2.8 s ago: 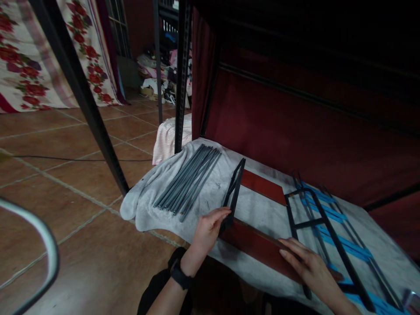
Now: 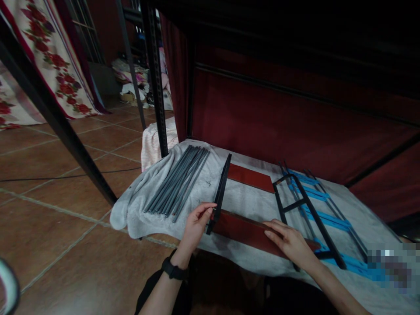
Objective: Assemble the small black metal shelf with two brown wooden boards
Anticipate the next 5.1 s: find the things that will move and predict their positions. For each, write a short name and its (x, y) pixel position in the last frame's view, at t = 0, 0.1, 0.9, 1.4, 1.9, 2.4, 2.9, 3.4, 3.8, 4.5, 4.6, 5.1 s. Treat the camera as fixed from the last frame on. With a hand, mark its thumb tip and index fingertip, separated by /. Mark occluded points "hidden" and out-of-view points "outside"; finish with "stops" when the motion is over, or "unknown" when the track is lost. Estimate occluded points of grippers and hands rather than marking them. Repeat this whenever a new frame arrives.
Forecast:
left hand: (214, 209)/(215, 206) (213, 207)/(214, 207) (215, 208)/(214, 210) (215, 210)/(215, 208) (215, 209)/(215, 210) (214, 210)/(214, 209) (202, 231)/(206, 230) (207, 229)/(208, 229) (210, 227)/(209, 226) (210, 226)/(208, 224) (209, 228)/(210, 223) (207, 230)/(209, 227)
right hand: (268, 233)/(261, 227) (268, 233)/(261, 226) (268, 233)/(261, 226) (268, 232)/(261, 226) (267, 232)/(260, 226) (267, 232)/(261, 226) (238, 226)/(229, 207) (237, 222)/(218, 209) (231, 221)/(215, 214) (231, 218)/(217, 209) (231, 218)/(217, 209) (236, 216)/(215, 210)

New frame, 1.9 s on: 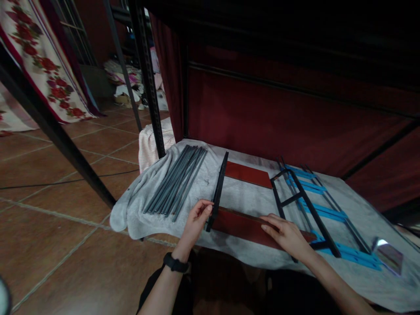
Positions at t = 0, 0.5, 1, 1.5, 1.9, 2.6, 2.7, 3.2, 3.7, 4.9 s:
left hand: (212, 207)/(213, 207) (211, 207)/(212, 206) (201, 229)/(205, 228) (207, 226)/(208, 226) (209, 224)/(209, 223) (209, 223)/(208, 222) (209, 225)/(209, 220) (207, 227)/(208, 224) (208, 226)/(209, 221) (208, 224)/(208, 220)
right hand: (264, 226)/(258, 221) (264, 227)/(258, 221) (235, 221)/(226, 203) (235, 218)/(216, 206) (228, 217)/(213, 211) (229, 214)/(215, 206) stops

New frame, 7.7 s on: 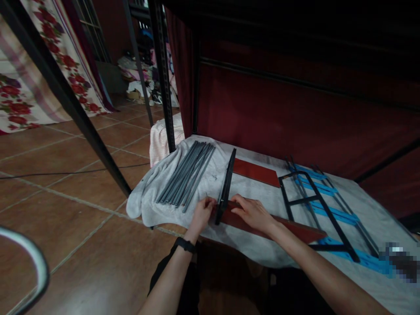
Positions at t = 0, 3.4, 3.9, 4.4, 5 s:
black metal side frame: (226, 185) (237, 175) stops
large brown wooden board: (266, 226) (273, 221) (284, 224) (299, 229) (269, 222)

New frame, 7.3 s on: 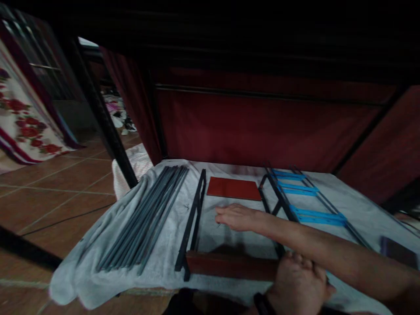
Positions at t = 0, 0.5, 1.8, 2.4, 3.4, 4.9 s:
black metal side frame: (280, 210) (284, 224) (282, 219) (282, 224) stops
large brown wooden board: (240, 267) (249, 269) (274, 274) (261, 272) (256, 270) (257, 271)
left hand: (336, 291)/(318, 265) (333, 293)/(324, 257) (315, 263)/(313, 263) (315, 268)/(315, 266) (310, 268)/(313, 268) (308, 267)/(312, 267)
right hand: (221, 223)/(220, 229) (346, 270)/(334, 267) (320, 252)/(320, 261) (330, 267)/(317, 263) (331, 264)/(319, 264) (323, 260)/(321, 271)

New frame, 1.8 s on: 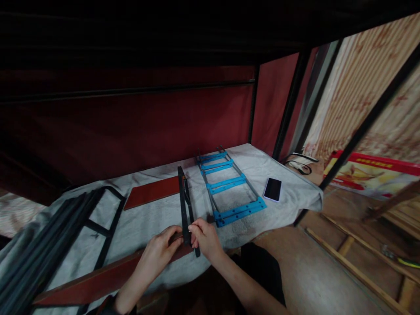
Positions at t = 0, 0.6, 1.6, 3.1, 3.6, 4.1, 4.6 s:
black metal side frame: (187, 206) (182, 212) stops
left hand: (180, 238)/(184, 237) (181, 242)/(185, 238) (179, 243)/(183, 241) (180, 243)/(183, 241) (179, 243)/(182, 242) (180, 241)/(182, 241) (187, 245)/(185, 224)
right hand: (188, 226)/(189, 232) (193, 234)/(190, 234) (191, 232)/(191, 234) (189, 231)/(191, 239) (189, 234)/(191, 240) (190, 233)/(189, 237) (196, 226)/(194, 235)

